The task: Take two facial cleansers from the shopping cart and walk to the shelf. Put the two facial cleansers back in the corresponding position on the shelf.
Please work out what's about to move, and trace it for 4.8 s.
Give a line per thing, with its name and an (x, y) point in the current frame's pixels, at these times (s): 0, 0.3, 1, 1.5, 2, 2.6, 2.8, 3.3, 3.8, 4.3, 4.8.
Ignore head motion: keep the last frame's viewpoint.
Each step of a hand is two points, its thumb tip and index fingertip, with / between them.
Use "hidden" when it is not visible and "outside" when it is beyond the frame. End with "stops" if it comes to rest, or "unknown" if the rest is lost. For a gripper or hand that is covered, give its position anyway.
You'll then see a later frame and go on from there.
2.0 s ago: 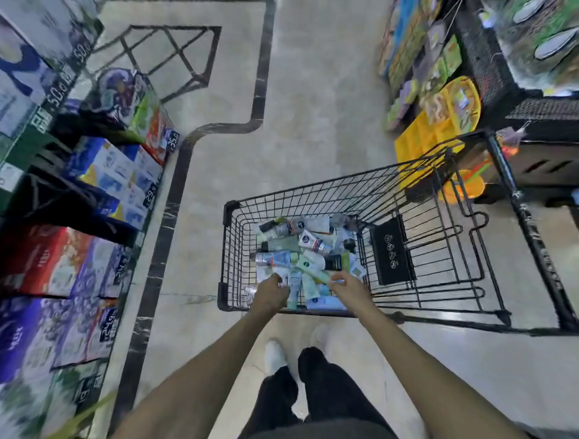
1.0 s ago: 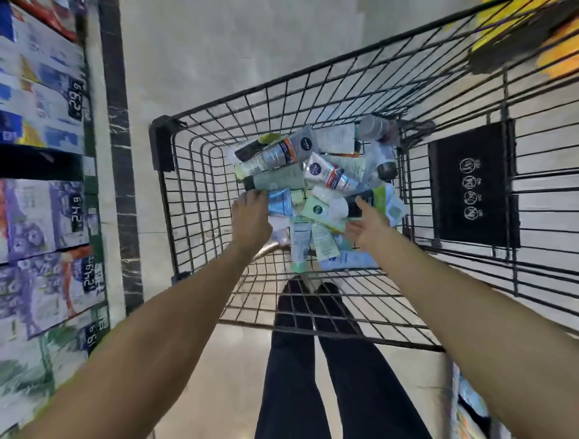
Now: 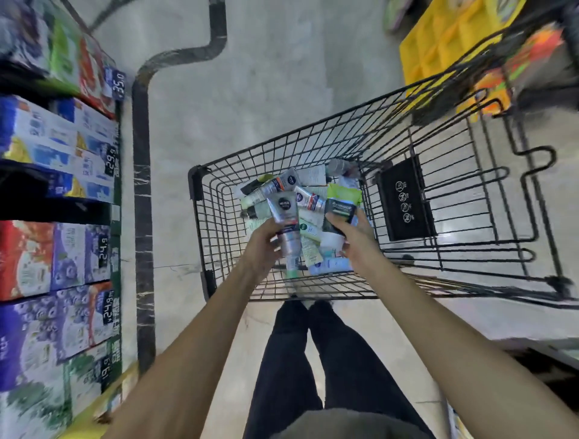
silver Nivea Men tube with orange band: (286, 220) (310, 225) outside outside outside hidden hidden outside outside outside outside
black and lime green cleanser tube: (339, 215) (378, 229) outside outside outside hidden hidden outside outside outside outside
left hand: (283, 228)/(291, 222) (319, 257)/(318, 230) outside outside outside outside outside outside outside outside outside
right hand: (326, 212)/(339, 205) (358, 240)/(375, 211) outside outside outside outside outside outside outside outside outside

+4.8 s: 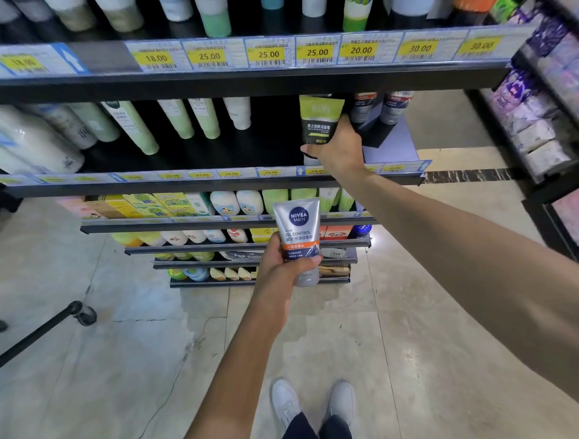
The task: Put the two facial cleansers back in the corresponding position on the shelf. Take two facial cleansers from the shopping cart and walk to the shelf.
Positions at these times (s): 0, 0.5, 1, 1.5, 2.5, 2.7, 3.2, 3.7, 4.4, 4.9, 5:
silver Nivea Men tube with orange band: (299, 238) (301, 237) (318, 218) (386, 160) (375, 110) (373, 107) (381, 107) (416, 102) hidden hidden hidden
left hand: (321, 264)/(305, 234) (320, 264)/(306, 233) (336, 248)/(321, 217) (394, 183)/(377, 162) (378, 129)/(356, 114) (377, 126)/(354, 112) (374, 132)/(356, 124) (313, 292)/(277, 268) outside outside outside
right hand: (302, 147)/(326, 126) (302, 147)/(327, 122) (358, 153)/(369, 139) (409, 170)/(412, 169) (406, 170)/(414, 169) (406, 170)/(414, 169) (406, 171)/(415, 171) (370, 289)/(360, 257) outside outside outside

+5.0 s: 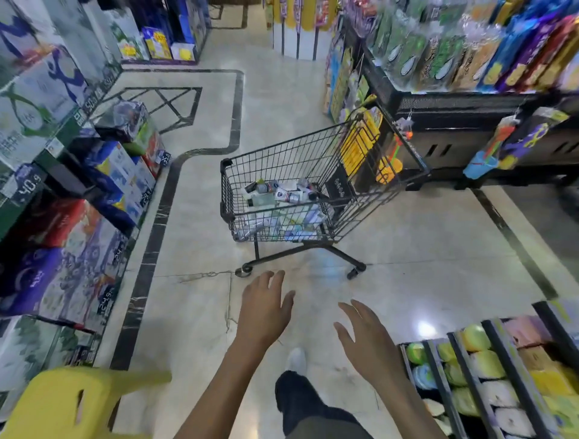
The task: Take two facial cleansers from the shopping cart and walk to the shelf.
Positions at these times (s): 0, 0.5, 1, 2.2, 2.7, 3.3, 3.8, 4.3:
silver Nivea Men tube with orange band: hidden hidden (261, 150) (271, 177) (289, 121) (329, 114) (387, 191) (465, 428)
silver Nivea Men tube with red band: (288, 196) (288, 196) (288, 196) (288, 188) (318, 131) (357, 138) (402, 228) outside
left hand: (291, 291)/(281, 274) (266, 210)/(257, 205) (266, 173)/(261, 170) (272, 188)/(268, 190) (293, 136)/(290, 134) (329, 129)/(332, 128) (377, 213)/(386, 210) outside/(463, 437)
right hand: (339, 322)/(341, 302) (301, 197)/(303, 190) (293, 173)/(295, 172) (286, 193)/(291, 193) (309, 137)/(313, 133) (345, 133)/(353, 139) (385, 215)/(404, 229) outside

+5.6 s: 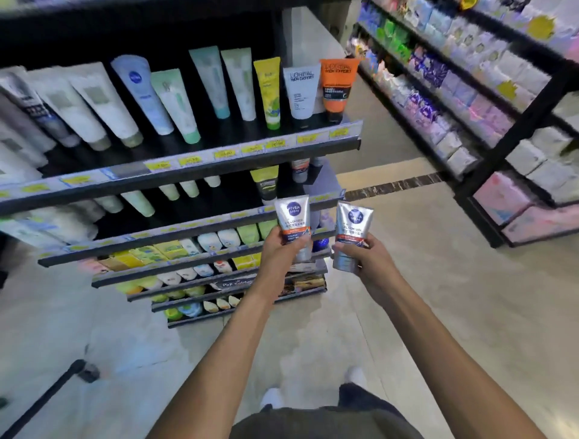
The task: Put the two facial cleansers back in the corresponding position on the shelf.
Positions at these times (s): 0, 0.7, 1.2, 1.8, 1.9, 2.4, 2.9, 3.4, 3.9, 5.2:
silver Nivea Men tube with orange band: (295, 225) (301, 174) (302, 174) (303, 180) (303, 179) (303, 179) (303, 179) (303, 179) (303, 179) hidden
silver Nivea Men tube with red band: (351, 234) (346, 199) (353, 211) (348, 213) (350, 206) (340, 167) (332, 168) (327, 159) (326, 157) hidden
left hand: (310, 237)/(302, 227) (314, 181)/(300, 176) (315, 182)/(300, 175) (314, 191)/(298, 182) (312, 190)/(296, 181) (298, 210)/(290, 202) (295, 209)/(289, 204) (294, 208)/(289, 204) (296, 208)/(289, 203) outside
right hand: (333, 249)/(339, 233) (336, 210)/(338, 203) (344, 220)/(346, 213) (338, 224)/(342, 214) (339, 218)/(344, 207) (327, 179)/(339, 164) (321, 180)/(332, 163) (317, 175)/(328, 161) (317, 172)/(327, 160) outside

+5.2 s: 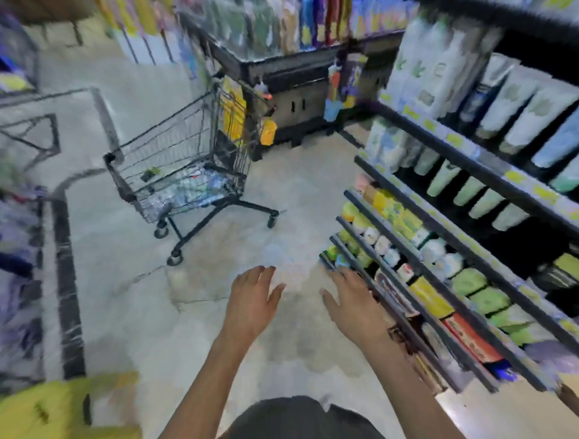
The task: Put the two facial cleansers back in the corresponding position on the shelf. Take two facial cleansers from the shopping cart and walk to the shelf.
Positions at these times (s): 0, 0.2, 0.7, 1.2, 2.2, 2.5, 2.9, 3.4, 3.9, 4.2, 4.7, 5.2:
white tube with gold cap: hidden hidden hidden hidden (156, 185) (160, 191) (160, 190) (157, 184) (148, 165) (136, 131) (137, 90) (174, 88)
pale green tube with dark round logo: hidden hidden hidden (148, 130) (174, 169) (181, 177) (180, 178) (175, 176) (166, 149) (152, 112) (155, 76) (185, 83)
left hand: (281, 284)/(272, 272) (212, 292)/(204, 286) (148, 215)/(142, 216) (136, 160)/(132, 159) (160, 184)/(160, 192) (160, 191)/(162, 195) (163, 189)/(158, 196) (161, 182)/(157, 188) (149, 165)/(146, 166) (137, 127)/(142, 134) (140, 90)/(143, 90) (175, 89)/(184, 91)
right hand: (324, 288)/(329, 271) (252, 260)/(255, 243) (187, 202)/(189, 195) (175, 164)/(179, 161) (184, 178)/(188, 176) (192, 187)/(196, 183) (192, 188)/(194, 183) (186, 185)/(188, 182) (166, 161)/(174, 161) (155, 129)/(159, 126) (157, 93)/(167, 92) (189, 103)/(202, 104)

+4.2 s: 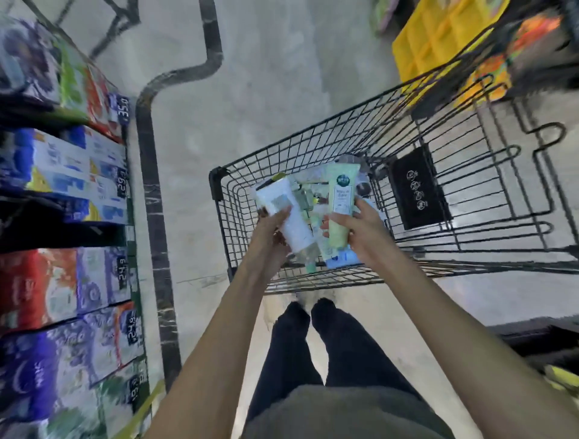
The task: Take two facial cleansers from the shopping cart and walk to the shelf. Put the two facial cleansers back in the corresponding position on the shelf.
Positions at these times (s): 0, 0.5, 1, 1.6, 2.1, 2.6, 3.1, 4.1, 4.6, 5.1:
white tube with gold cap: (287, 215) (357, 246) outside outside outside hidden hidden hidden hidden hidden
pale green tube with dark round logo: (341, 202) (475, 294) outside hidden hidden hidden hidden hidden hidden hidden
left hand: (294, 212)/(296, 212) (371, 265)/(375, 242) outside outside outside unknown
right hand: (329, 220)/(335, 202) (422, 281)/(443, 251) outside outside outside unknown

